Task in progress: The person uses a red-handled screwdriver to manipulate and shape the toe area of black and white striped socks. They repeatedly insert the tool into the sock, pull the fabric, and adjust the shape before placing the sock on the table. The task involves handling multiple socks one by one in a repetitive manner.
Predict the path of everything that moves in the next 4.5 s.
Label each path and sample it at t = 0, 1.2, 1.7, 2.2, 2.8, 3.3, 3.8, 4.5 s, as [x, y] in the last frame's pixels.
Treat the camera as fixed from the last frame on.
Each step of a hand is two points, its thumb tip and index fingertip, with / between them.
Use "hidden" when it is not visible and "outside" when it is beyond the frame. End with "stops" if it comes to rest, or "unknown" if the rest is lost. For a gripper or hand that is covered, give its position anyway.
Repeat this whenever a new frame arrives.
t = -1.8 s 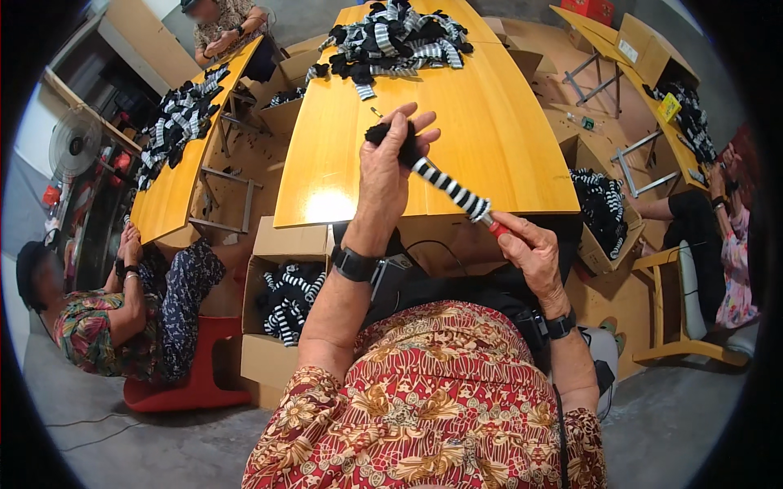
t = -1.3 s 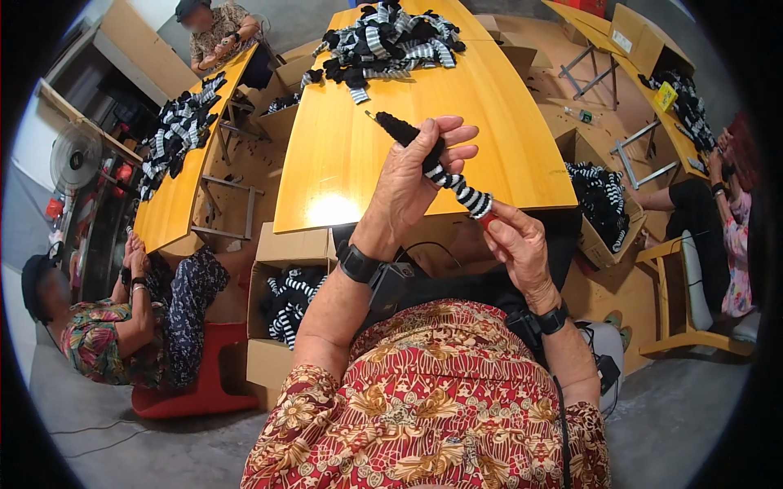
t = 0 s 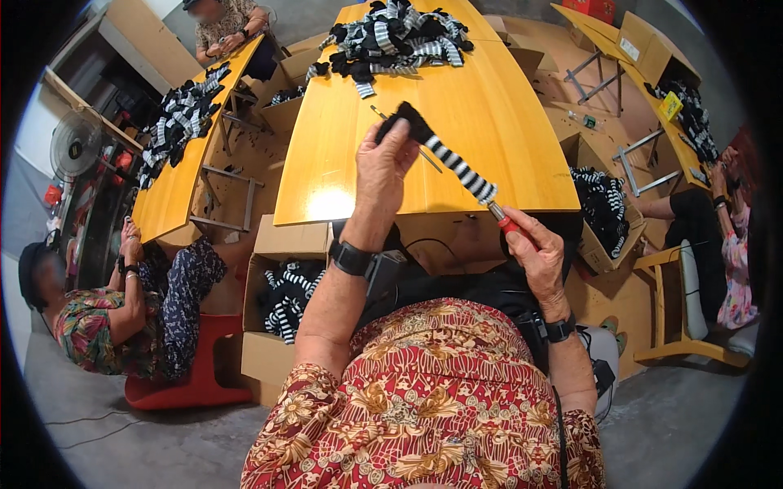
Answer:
red-handled screwdriver: [482, 193] [415, 151] stops
black and white striped sock: [438, 148] [418, 186] [457, 190] [454, 225] [441, 260] [441, 260] [441, 260] hidden
left hand: [400, 124]/[398, 119] [411, 147]/[421, 151] [409, 158]/[423, 154] [443, 184]/[455, 174] [417, 194]/[427, 190] [431, 271]/[447, 247] [399, 305]/[415, 304] [393, 309]/[405, 302]
right hand: [510, 237]/[507, 212] [446, 168]/[443, 158] [470, 175]/[474, 175] [469, 180]/[465, 169] [478, 266]/[474, 261] [505, 278]/[503, 275] [369, 267]/[363, 260] unknown

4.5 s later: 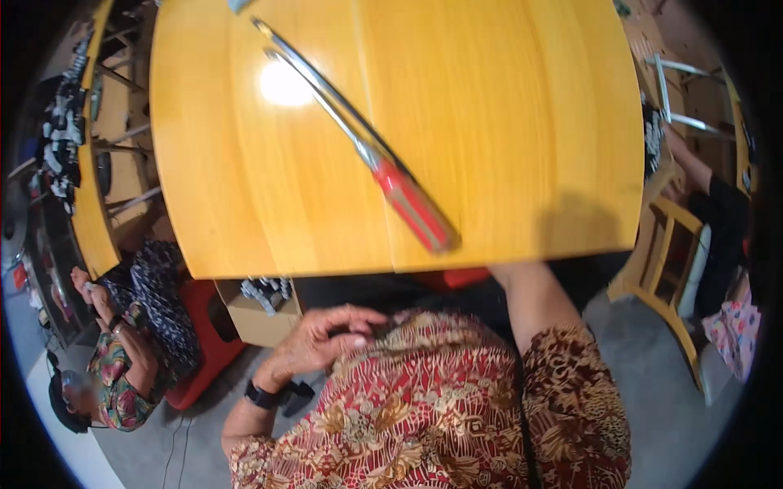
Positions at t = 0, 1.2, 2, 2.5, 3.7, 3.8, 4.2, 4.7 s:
black and white striped sock: hidden hidden hidden [360, 328] [350, 235] [338, 226] [314, 184] [306, 162]
left hand: [367, 343]/[381, 319] [365, 316]/[373, 301] [375, 325]/[386, 299] [350, 361]/[341, 253] [318, 246]/[326, 216] [313, 232]/[312, 190] [272, 171]/[292, 159] [244, 155]/[276, 128]

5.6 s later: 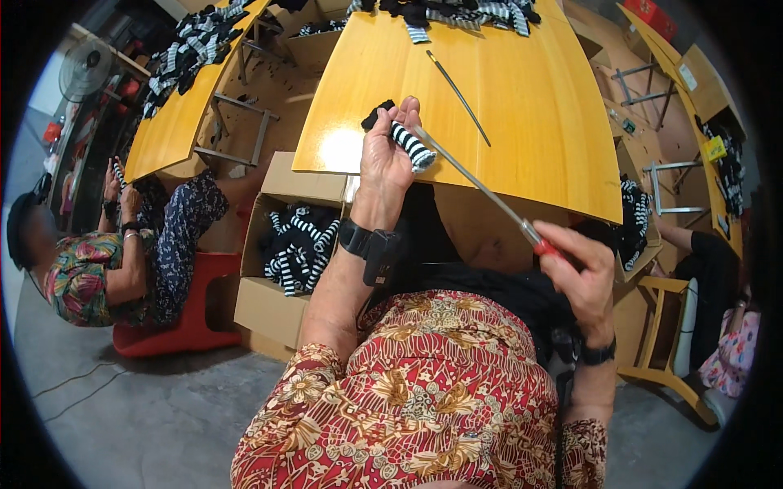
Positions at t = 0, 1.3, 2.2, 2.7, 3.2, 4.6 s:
red-handled screwdriver: [508, 210] [490, 189] [496, 186] [502, 186] [494, 195] [498, 209]
black and white striped sock: [399, 134] [442, 125] [467, 140] [487, 140] [470, 146] [469, 169]
left hand: [375, 108]/[397, 107] [441, 105]/[451, 95] [434, 95]/[449, 85] [464, 114]/[478, 104] [430, 101]/[441, 98] [426, 127]/[440, 111]
right hand: [546, 261]/[540, 228] [520, 233]/[520, 201] [517, 233]/[510, 190] [511, 228]/[512, 186] [510, 240]/[508, 195] [521, 253]/[510, 212]

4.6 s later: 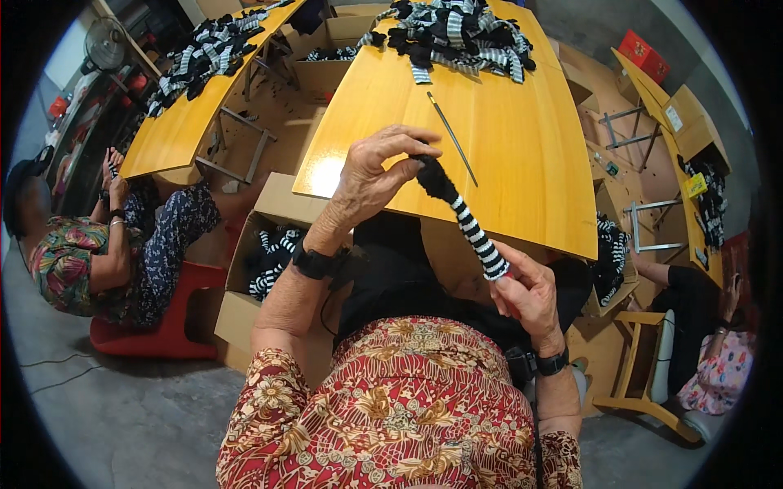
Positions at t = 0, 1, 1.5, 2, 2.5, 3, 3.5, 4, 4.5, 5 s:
red-handled screwdriver: [481, 242] [487, 247] [486, 240] [485, 238] [465, 241] [479, 233] [489, 245] [540, 184] [490, 11] [390, 34]
black and white striped sock: [458, 205] [459, 193] [460, 190] [464, 197] [428, 194] [457, 181] [455, 193] [265, 252] hidden hidden
left hand: [423, 165]/[436, 152] [421, 147]/[425, 141] [432, 149]/[437, 150] [446, 185]/[443, 189] [417, 143]/[435, 141] [430, 153]/[439, 143] [424, 149]/[427, 142] [260, 234]/[250, 222] [311, 194]/[299, 174] [352, 181]/[341, 159]
right hand: [500, 283]/[492, 246] [502, 292]/[497, 254] [497, 286]/[496, 248] [499, 279]/[496, 243] [483, 268]/[480, 241] [490, 269]/[490, 235] [502, 271]/[507, 232] [563, 227]/[559, 199] [532, 40]/[511, 16] [411, 50]/[396, 33]

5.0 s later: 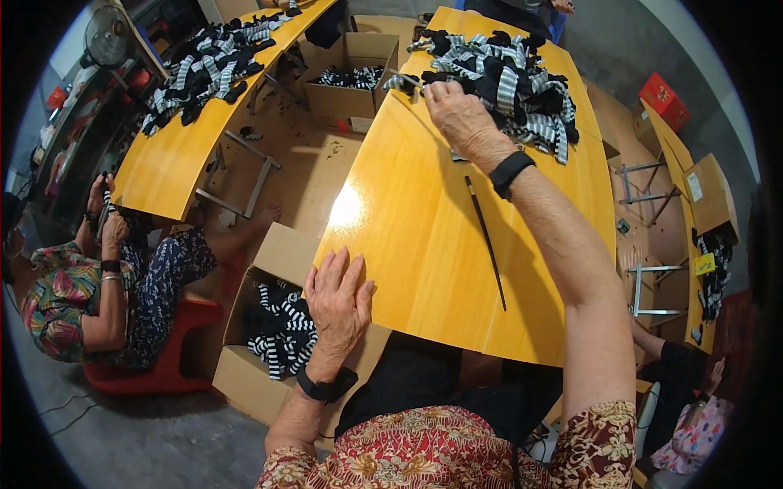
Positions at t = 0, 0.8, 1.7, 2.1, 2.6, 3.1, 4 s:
red-handled screwdriver: [426, 88] [480, 111] [554, 266] [534, 299] [499, 272] [499, 282] [499, 282]
inside-out grey striped sock: [403, 82] [403, 82] [448, 250] [407, 243] [429, 254] [462, 289] [534, 318]
left hand: [368, 283]/[357, 257] [364, 284]/[356, 257] [436, 299]/[442, 278] [412, 272]/[417, 255] [433, 293]/[441, 269] [473, 335]/[467, 309] [509, 386]/[513, 363]
right hand: [449, 113]/[434, 88] [507, 130]/[497, 119] [582, 313]/[578, 281] [546, 338]/[550, 315] [499, 313]/[515, 289] [475, 354]/[477, 343] [526, 368]/[527, 356]

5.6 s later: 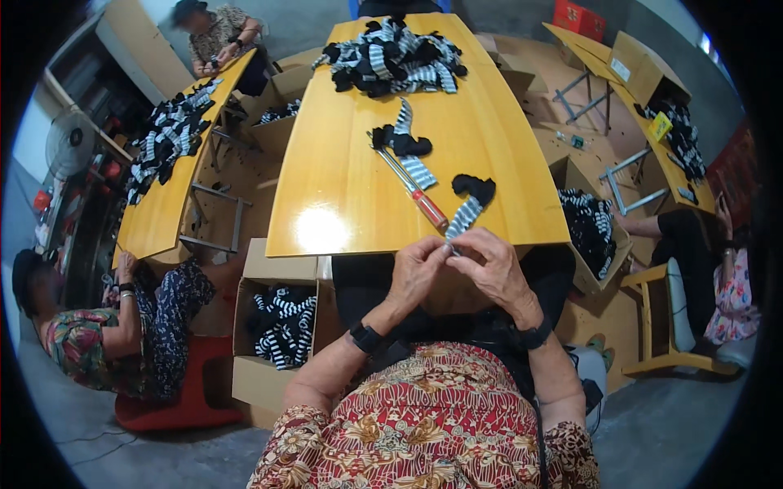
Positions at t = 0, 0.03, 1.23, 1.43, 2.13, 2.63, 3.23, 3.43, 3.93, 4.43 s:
inside-out grey striped sock: [467, 210] [469, 211] [471, 205] [484, 215] [459, 212] [502, 225] [479, 250] [489, 254] [476, 268] [474, 263]
left hand: [447, 248]/[451, 249] [451, 249]/[454, 250] [466, 239]/[464, 226] [459, 235]/[463, 227] [480, 244]/[479, 241] [475, 236]/[472, 232] [473, 242]/[477, 242] [478, 245]/[484, 248] [478, 249]/[480, 263] [466, 248]/[467, 258]
right hand: [456, 258]/[457, 242] [458, 259]/[460, 244] [483, 240]/[483, 237] [479, 244]/[479, 246] [492, 241]/[491, 232] [490, 246]/[490, 241] [493, 248]/[488, 248] [499, 246]/[495, 246] [486, 263]/[482, 268] [485, 258]/[484, 265]

